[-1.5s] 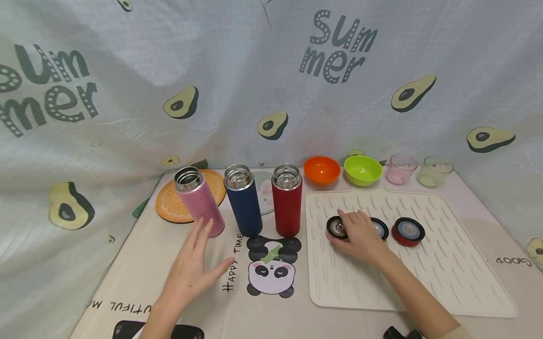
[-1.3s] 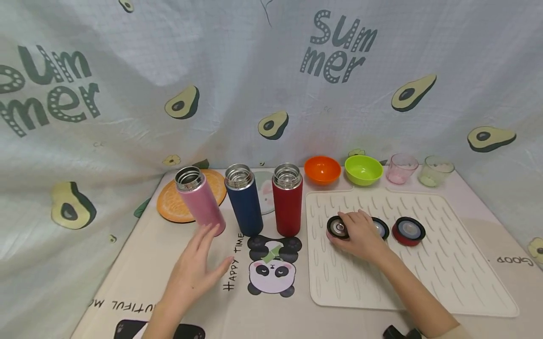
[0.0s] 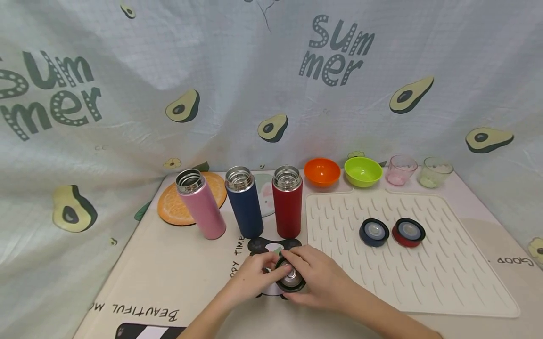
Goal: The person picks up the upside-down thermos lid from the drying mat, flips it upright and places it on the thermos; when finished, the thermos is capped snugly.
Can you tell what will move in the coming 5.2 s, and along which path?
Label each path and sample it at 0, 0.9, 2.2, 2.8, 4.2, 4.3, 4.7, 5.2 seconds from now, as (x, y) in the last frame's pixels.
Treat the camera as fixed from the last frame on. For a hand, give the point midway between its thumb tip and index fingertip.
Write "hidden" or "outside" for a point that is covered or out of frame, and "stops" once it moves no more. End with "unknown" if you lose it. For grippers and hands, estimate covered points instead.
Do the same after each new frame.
pink thermos lid with steel top: (290, 274) (287, 269) (288, 259) (294, 247) (258, 239) (253, 233) (225, 211) (192, 194)
left hand: (284, 268) (278, 265) (282, 270) (260, 249) (192, 197) stops
right hand: (280, 272) (279, 267) (280, 259) (285, 247) (251, 239) (245, 233) (219, 210) (186, 193)

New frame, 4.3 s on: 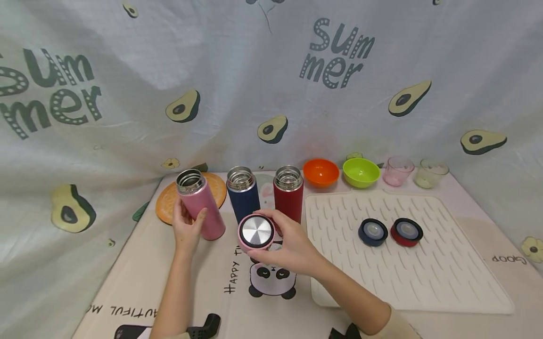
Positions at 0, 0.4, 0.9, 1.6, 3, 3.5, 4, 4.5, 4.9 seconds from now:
pink thermos lid with steel top: (256, 233) (229, 211) (195, 194) (189, 178) stops
right hand: (248, 233) (221, 210) (189, 193) (183, 175) (185, 173) (183, 175) stops

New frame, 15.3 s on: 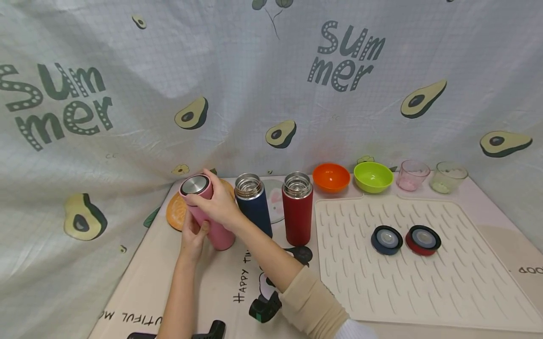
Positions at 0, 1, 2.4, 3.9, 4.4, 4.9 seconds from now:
left hand: (201, 207) (201, 210) (201, 212) (202, 210) (200, 210) (193, 231)
right hand: (192, 183) (189, 186) (187, 187) (188, 186) (209, 214) (273, 254)

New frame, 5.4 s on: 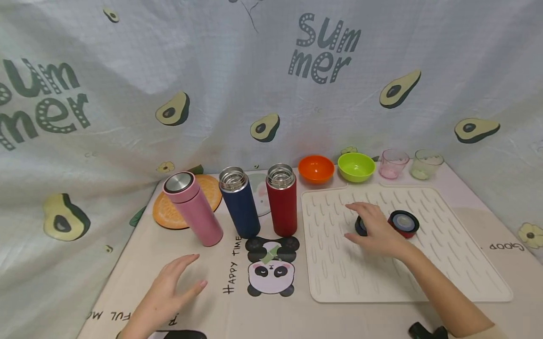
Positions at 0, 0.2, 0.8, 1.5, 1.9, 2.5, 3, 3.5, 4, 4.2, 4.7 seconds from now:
navy blue thermos lid: (366, 226) (366, 226) (369, 226) (308, 248) (286, 256) (286, 249) (285, 243) (260, 205) (227, 183) (223, 178) (230, 173)
left hand: (201, 267) (218, 270) (248, 278) (283, 257) (286, 249) (287, 252) (275, 239) (226, 191) (229, 190) (229, 189) (224, 188)
right hand: (341, 220) (359, 220) (363, 225) (301, 249) (281, 255) (284, 249) (276, 244) (253, 203) (221, 180) (218, 176) (223, 170)

